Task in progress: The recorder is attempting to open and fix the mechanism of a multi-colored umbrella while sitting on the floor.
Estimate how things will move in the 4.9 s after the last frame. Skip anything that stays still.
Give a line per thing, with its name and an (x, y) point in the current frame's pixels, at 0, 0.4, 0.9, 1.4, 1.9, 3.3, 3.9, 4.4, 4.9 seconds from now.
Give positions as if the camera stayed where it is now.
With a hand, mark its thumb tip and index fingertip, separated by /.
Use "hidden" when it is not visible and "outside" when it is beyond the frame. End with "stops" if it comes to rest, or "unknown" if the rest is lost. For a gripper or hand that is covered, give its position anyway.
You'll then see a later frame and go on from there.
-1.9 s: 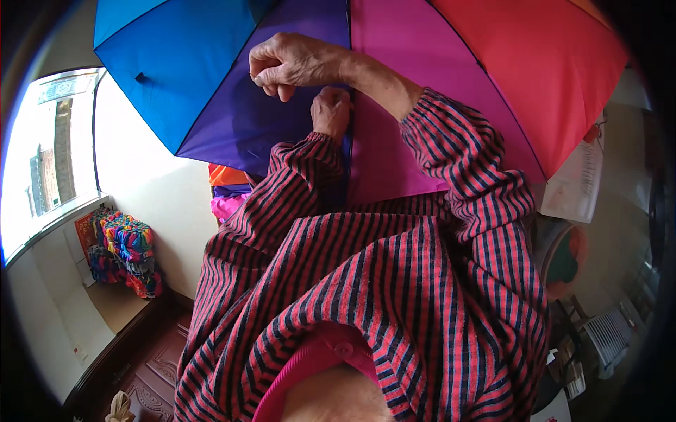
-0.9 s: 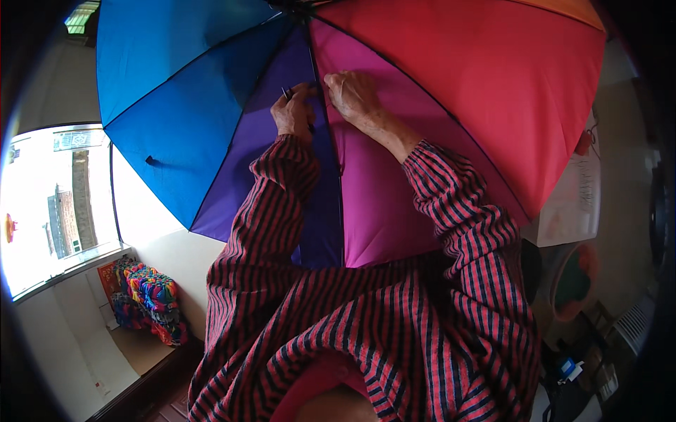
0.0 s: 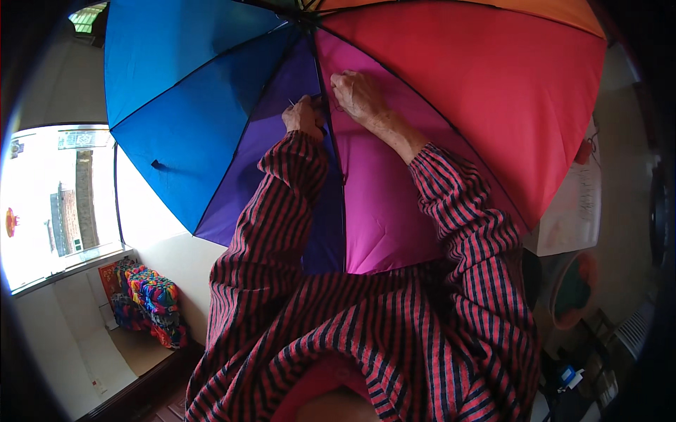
small black thread snips: (295, 104) (300, 100) (299, 102) (300, 103) (307, 95) (305, 98) (313, 100) stops
sewing needle with thread: (331, 87) (325, 89) (348, 73) (335, 89) (328, 87) (344, 70) (354, 63) (344, 74) (330, 92)
left hand: (308, 93)/(312, 98) (315, 92)/(315, 95) (315, 99)/(317, 97) (312, 95)/(316, 94) (318, 92)/(323, 92) (323, 96)/(321, 95) stops
right hand: (336, 84)/(342, 85) (337, 85)/(338, 82) (346, 68)/(348, 71) (343, 93)/(343, 93) (339, 89)/(337, 85) (348, 67)/(351, 69) (355, 60)/(357, 61) (344, 72)/(344, 69) (338, 87)/(339, 87)

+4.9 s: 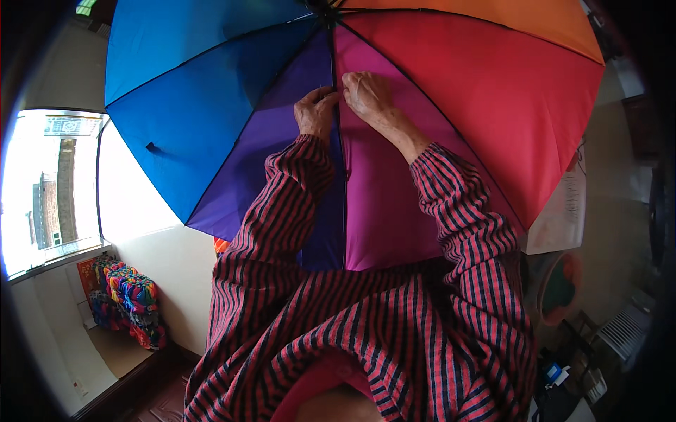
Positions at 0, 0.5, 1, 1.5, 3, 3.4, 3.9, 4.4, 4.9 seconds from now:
small black thread snips: (320, 96) (323, 95) (314, 97) hidden (308, 89) (307, 92) (308, 93) (323, 98) (325, 99)
sewing needle with thread: (342, 88) (343, 85) (333, 61) (314, 68) (340, 84) (340, 80) (327, 71) (332, 48) (328, 55)
left hand: (337, 93)/(334, 88) (339, 93)/(335, 88) (330, 95)/(325, 92) (335, 92)/(324, 91) (335, 85)/(322, 82) (333, 83)/(322, 81) (333, 85)/(322, 82) (339, 91)/(327, 87) (333, 94)/(336, 83)
right hand: (351, 84)/(352, 84) (353, 83)/(351, 84) (341, 81)/(340, 78) (315, 66)/(322, 69) (346, 81)/(348, 80) (344, 79)/(344, 77) (332, 74)/(339, 78) (329, 51)/(338, 49) (326, 52)/(333, 49)

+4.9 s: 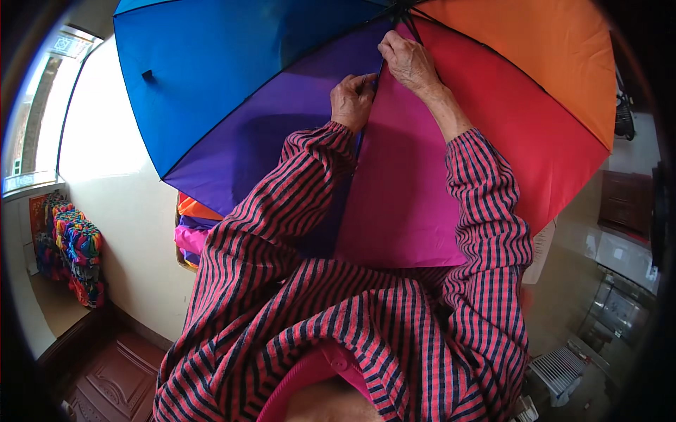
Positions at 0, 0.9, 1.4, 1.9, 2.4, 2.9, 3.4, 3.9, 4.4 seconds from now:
small black thread snips: (357, 87) (355, 74) (339, 68) stops
sewing needle with thread: (380, 46) (366, 40) (368, 69) (379, 76) stops
left hand: (368, 85)/(373, 75) (375, 74)/(373, 68) (367, 70)/(363, 66) stops
right hand: (381, 43)/(387, 43) (371, 42)/(374, 45) (374, 67)/(377, 68) (384, 72)/(391, 75) (387, 71)/(392, 75) (388, 73)/(391, 76) (393, 74)/(394, 78) stops

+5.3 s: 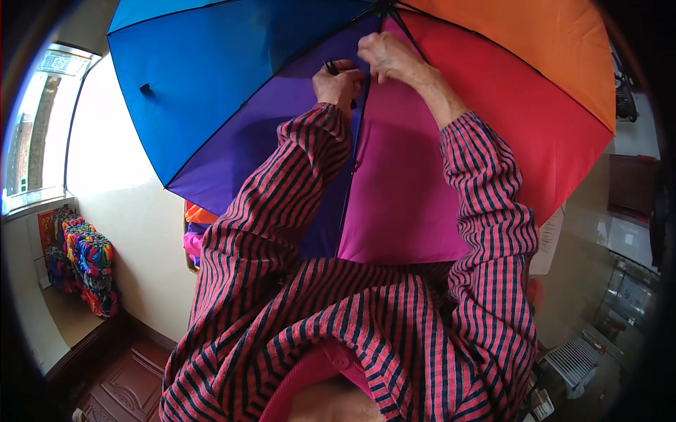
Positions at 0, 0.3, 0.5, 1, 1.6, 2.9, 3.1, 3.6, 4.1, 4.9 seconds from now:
rainbow umbrella: (364, 100) (365, 96) (364, 97) (366, 98) (365, 98) (402, 78) (402, 78) (402, 78) (394, 46) hidden
small black thread snips: (333, 70) (353, 68) (352, 64) hidden hidden (296, 135) (298, 133) (295, 107) hidden hidden
sewing needle with thread: (359, 52) (361, 34) (350, 36) (339, 29) (321, 39) (545, 218) hidden hidden hidden hidden
left hand: (359, 71)/(358, 66) (363, 72)/(359, 68) (366, 70)/(359, 68) (359, 79)/(353, 76) (370, 78)/(365, 76) (313, 130)/(318, 132) (313, 130)/(317, 132) (310, 103)/(315, 105) outside unknown
right hand: (362, 50)/(366, 57) (361, 33)/(363, 38) (351, 33)/(354, 41) (345, 24)/(348, 34) (322, 35)/(330, 47) (549, 221)/(547, 222) (543, 210)/(543, 211) (528, 194)/(524, 187) (578, 197)/(580, 192) unknown

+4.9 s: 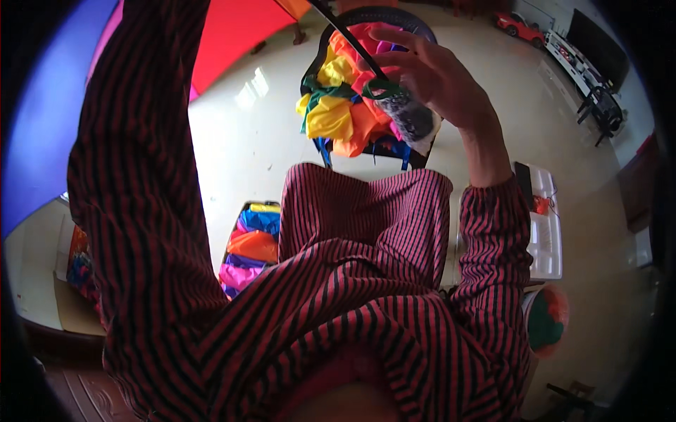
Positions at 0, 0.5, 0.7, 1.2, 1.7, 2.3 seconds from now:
rainbow umbrella: (158, 42) (87, 103) (112, 76) (179, 88) (207, 112) (218, 146)
left hand: outside outside outside (153, 13)/(162, 19) (224, 112)/(230, 112) (241, 158)/(251, 158)
right hand: (425, 37)/(384, 32) (323, 132)/(315, 128) (331, 159)/(321, 157) (259, 195)/(267, 164) (230, 124)/(242, 111) (248, 155)/(261, 146)

